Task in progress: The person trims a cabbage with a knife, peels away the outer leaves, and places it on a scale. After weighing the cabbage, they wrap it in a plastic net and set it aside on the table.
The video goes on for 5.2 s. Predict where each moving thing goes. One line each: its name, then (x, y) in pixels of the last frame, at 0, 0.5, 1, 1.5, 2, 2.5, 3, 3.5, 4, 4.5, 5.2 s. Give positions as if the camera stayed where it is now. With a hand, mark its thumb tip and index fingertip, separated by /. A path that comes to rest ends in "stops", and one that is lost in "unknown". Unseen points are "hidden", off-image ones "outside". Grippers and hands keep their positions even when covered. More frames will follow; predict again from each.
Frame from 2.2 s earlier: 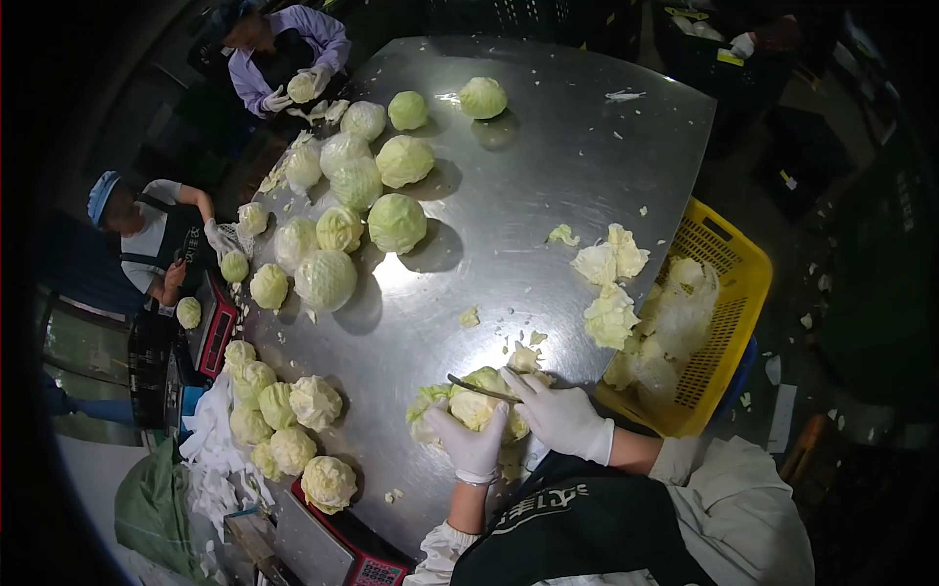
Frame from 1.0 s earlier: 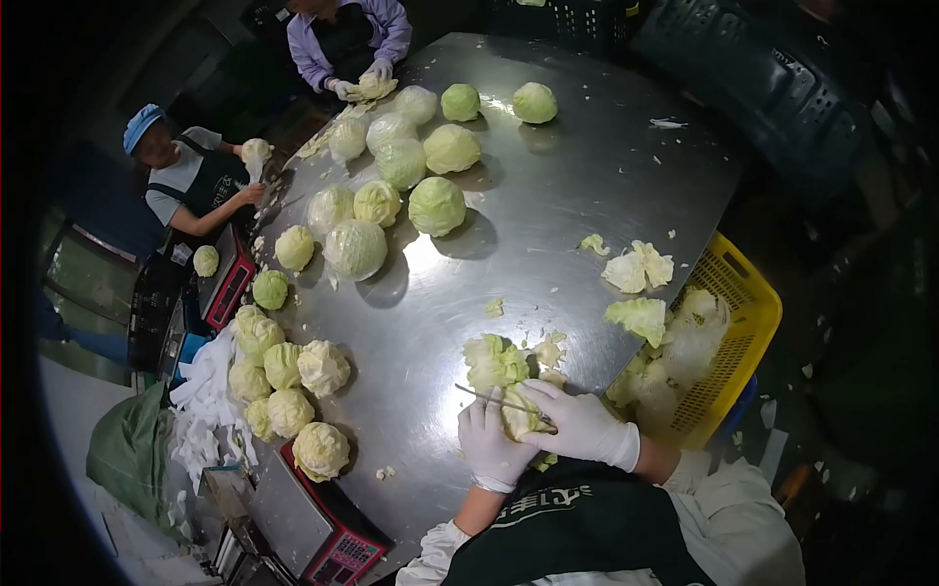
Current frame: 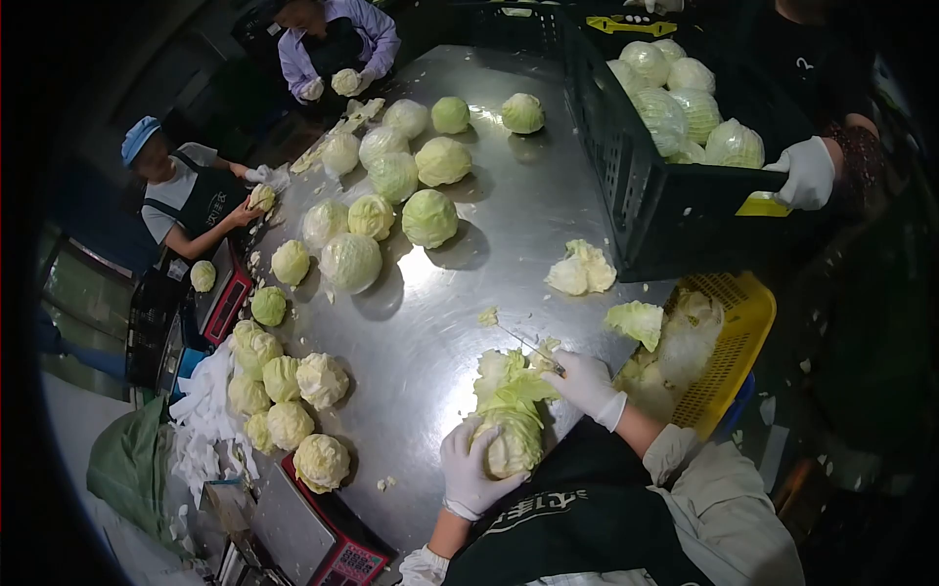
knife: (531, 346) (481, 368) (483, 382) (527, 382) (517, 395) (506, 410) (492, 427) (593, 380) (583, 411) (598, 414) (576, 396)
pale green cabbage: (506, 441) (470, 445) (491, 453) (480, 444) (506, 433) (472, 431) (506, 426) (385, 438) (314, 432) stops
pale green cabbage: (428, 218) (428, 218) (428, 218) (428, 218) (428, 218) (428, 218) (428, 218) (428, 218) (428, 218) (414, 244) (481, 399)
bunch of green outer cabbage leaves: hidden (520, 452) (533, 449) (544, 432) (556, 401) (608, 396) (638, 385) (638, 385) hidden hidden hidden
left hand: (526, 470)/(495, 426) (491, 471)/(443, 436) (492, 484)/(460, 428) (476, 467)/(455, 427) (500, 451)/(471, 427) (438, 436)/(483, 412) (468, 425)/(510, 414) (360, 446)/(386, 423) (321, 433)/(321, 435) (423, 258)/(383, 264) (480, 430)/(454, 373)
right hand: (543, 377)/(550, 362) (516, 393)/(510, 376) (506, 416)/(510, 365) (551, 406)/(551, 389) (553, 423)/(573, 362) (632, 381)/(634, 365) (524, 449)/(510, 419) (603, 416)/(605, 383) (594, 446)/(594, 427) (610, 441)/(611, 421) (590, 432)/(591, 412)

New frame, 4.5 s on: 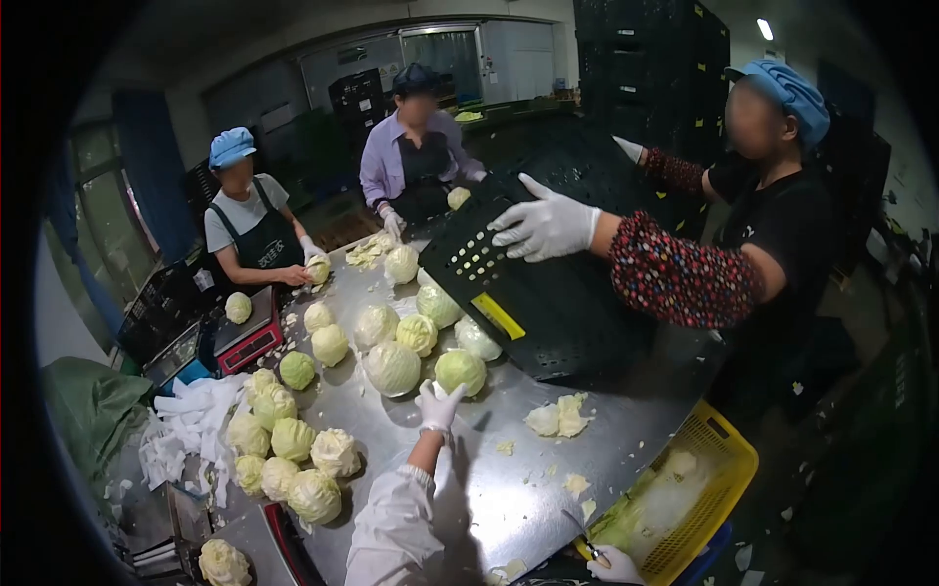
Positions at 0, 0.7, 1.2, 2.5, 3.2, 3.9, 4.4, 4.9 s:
knife: (584, 539) (570, 520) (545, 544) (520, 504) (525, 509) (531, 514) (543, 473) hidden
pale green cabbage: (461, 372) (501, 498) (515, 523) (507, 520) (489, 527) (521, 509) (533, 507) (524, 514)
pale cabbage leaf: hidden hidden hidden hidden (581, 489) (628, 475) (628, 475) hidden
left hand: (466, 386)/(427, 380) (483, 533)/(470, 484) (501, 538)/(479, 524) (510, 538)/(473, 515) (469, 542)/(481, 522) (525, 524)/(512, 496) (533, 529)/(518, 497) (511, 547)/(492, 512)
right hand: (591, 561)/(594, 546) (577, 549)/(580, 534) (547, 557)/(548, 540) (527, 535)/(530, 505) (611, 499)/(610, 484) (547, 530)/(540, 496) (557, 491)/(551, 472) (539, 528)/(542, 492)

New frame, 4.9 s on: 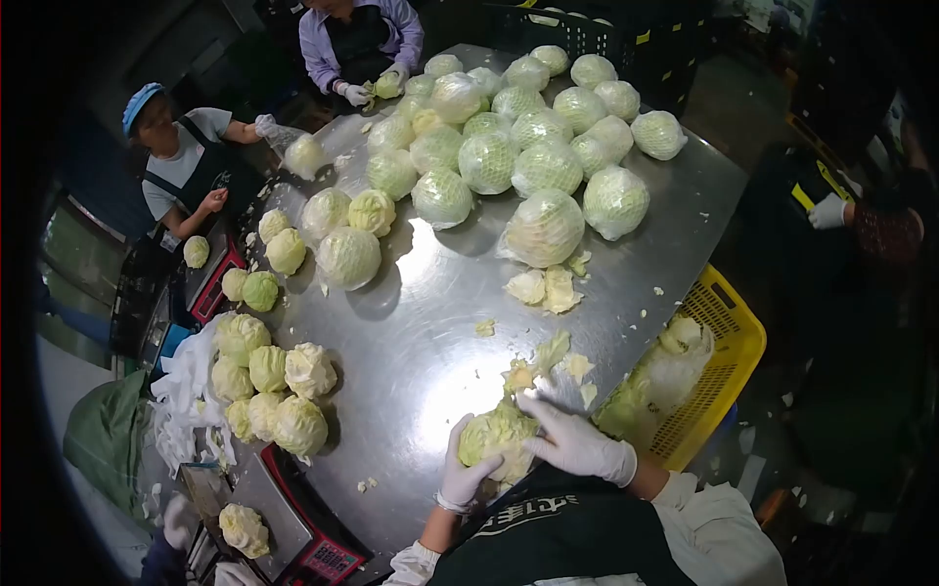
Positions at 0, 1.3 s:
left hand: (503, 459)/(476, 415) (483, 444)/(466, 410)
right hand: (530, 437)/(530, 387) (517, 437)/(517, 416)

